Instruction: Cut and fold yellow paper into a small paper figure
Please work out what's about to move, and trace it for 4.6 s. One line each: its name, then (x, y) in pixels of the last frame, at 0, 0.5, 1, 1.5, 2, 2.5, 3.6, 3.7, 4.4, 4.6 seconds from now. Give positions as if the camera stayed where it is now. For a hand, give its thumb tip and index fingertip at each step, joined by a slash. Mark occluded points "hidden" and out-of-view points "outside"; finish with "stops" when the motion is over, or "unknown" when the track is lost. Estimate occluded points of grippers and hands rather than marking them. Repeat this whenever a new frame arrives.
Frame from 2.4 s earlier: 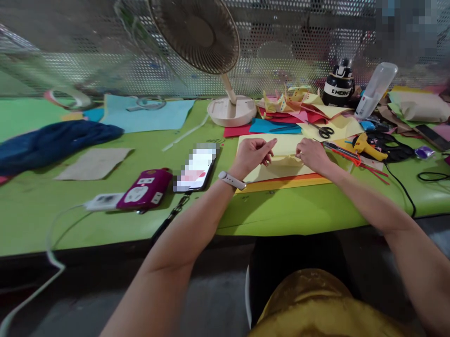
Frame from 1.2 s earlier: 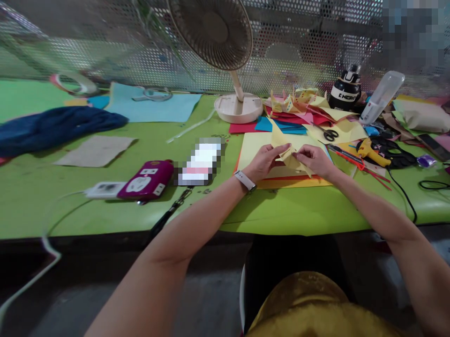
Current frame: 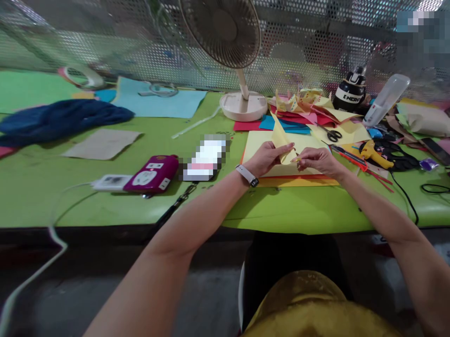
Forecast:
left hand: (297, 145)/(291, 152) (297, 143)/(294, 149) (297, 140)/(293, 146) (298, 143)/(296, 148) (300, 149)/(296, 150) (299, 149)/(295, 150) (298, 149)/(296, 148) (299, 149)/(296, 148) (298, 147)/(294, 143) (298, 147)/(293, 138)
right hand: (299, 164)/(295, 163) (298, 158)/(297, 162) (296, 149)/(303, 156) (296, 149)/(304, 155) (295, 150)/(302, 157) (294, 151)/(302, 157) (296, 150)/(303, 157) (295, 150)/(303, 157) (294, 150)/(295, 163) (294, 150)/(294, 163)

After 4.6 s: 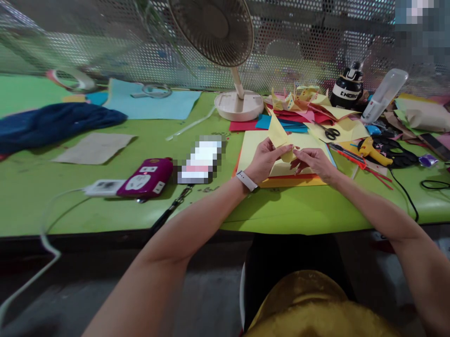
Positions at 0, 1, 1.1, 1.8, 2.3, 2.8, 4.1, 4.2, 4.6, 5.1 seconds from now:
right hand: (290, 150)/(292, 162) (295, 146)/(300, 151) (295, 146)/(300, 152) (294, 150)/(299, 153) (297, 153)/(297, 153) (294, 156)/(297, 156) (294, 145)/(297, 148) (295, 143)/(299, 151) (289, 148)/(296, 157) (292, 149)/(297, 159)

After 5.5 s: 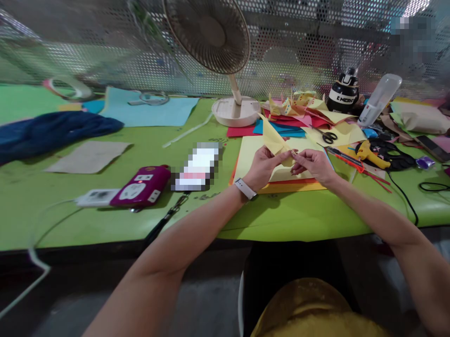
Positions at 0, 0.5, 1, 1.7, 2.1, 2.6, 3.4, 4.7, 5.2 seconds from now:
folded yellow paper figure: (276, 141) (274, 142) (272, 145) (270, 145) (271, 144) (287, 151) (291, 148) (276, 140) (291, 149)
left hand: (292, 152)/(290, 142) (292, 151)/(290, 144) (293, 152)/(289, 138) (292, 149)/(287, 137) (293, 149)/(288, 137) (298, 167)/(294, 157) (284, 145)/(277, 150) (277, 133)/(268, 145) (293, 146)/(281, 156)
right hand: (291, 154)/(294, 163) (290, 157)/(293, 164) (287, 161)/(293, 167) (286, 163)/(292, 167) (288, 158)/(291, 165) (294, 148)/(300, 156) (303, 143)/(309, 152) (291, 165)/(292, 172) (294, 172)/(279, 164)

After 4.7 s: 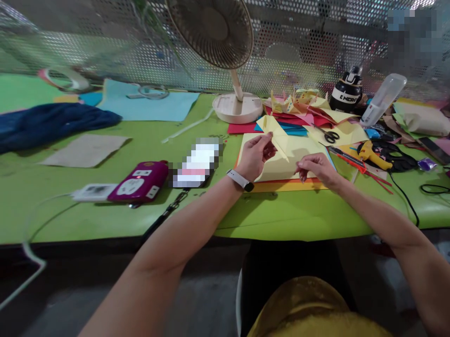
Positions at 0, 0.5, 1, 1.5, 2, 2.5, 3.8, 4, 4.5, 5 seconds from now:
folded yellow paper figure: (278, 139) (293, 148) (293, 147) (293, 144) (291, 141) (290, 140) (291, 139) (291, 139) (291, 139) (287, 137)
left hand: (279, 131)/(269, 143) (295, 144)/(283, 155) (295, 143)/(284, 155) (297, 144)/(285, 156) (296, 143)/(284, 156) (294, 142)/(288, 150) (296, 153)/(290, 155) (296, 154)/(290, 155) (297, 154)/(290, 155) (294, 149)/(286, 151)
right hand: (293, 164)/(293, 171) (296, 171)/(280, 163) (293, 172)/(282, 166) (291, 168)/(286, 165) (291, 164)/(290, 166) (292, 157)/(297, 163) (292, 159)/(299, 161) (292, 159)/(299, 161) (291, 159)/(299, 161) (296, 150)/(306, 152)

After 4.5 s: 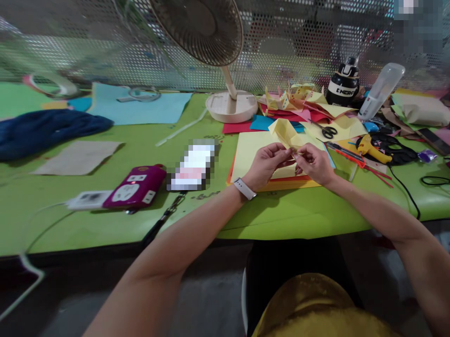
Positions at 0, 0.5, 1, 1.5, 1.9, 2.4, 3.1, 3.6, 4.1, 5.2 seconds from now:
left hand: (293, 151)/(288, 152) (291, 146)/(283, 148) (290, 147)/(284, 149) (292, 148)/(286, 150) (295, 151)/(289, 153) (298, 158)/(293, 162) (300, 158)/(292, 163) (299, 156)/(289, 162) (300, 159)/(292, 161) (297, 157)/(284, 140)
right hand: (288, 156)/(297, 158) (292, 147)/(304, 148) (288, 151)/(292, 160) (289, 154)/(300, 160) (292, 151)/(303, 161) (295, 148)/(301, 161) (294, 149)/(298, 161) (295, 146)/(300, 162) (292, 145)/(299, 161) (291, 146)/(296, 161)

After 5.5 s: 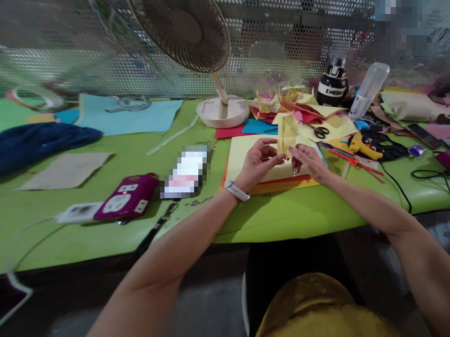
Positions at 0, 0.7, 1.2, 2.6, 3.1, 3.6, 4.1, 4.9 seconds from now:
folded yellow paper figure: (287, 135) (287, 150) (281, 155) (288, 159) (288, 161) (285, 158) stops
left hand: (288, 159)/(278, 144) (273, 141)/(278, 143) (284, 153)/(276, 155) (288, 156)/(280, 160) (291, 163)/(287, 158) (291, 158)/(287, 159) (290, 157)/(286, 160) (290, 156)/(287, 156)
right hand: (284, 145)/(292, 159) (282, 154)/(293, 161) (289, 148)/(296, 146) (285, 149)/(289, 151) (283, 153)/(288, 156) (283, 152)/(285, 147) (286, 147)/(290, 142) (281, 152)/(290, 155)

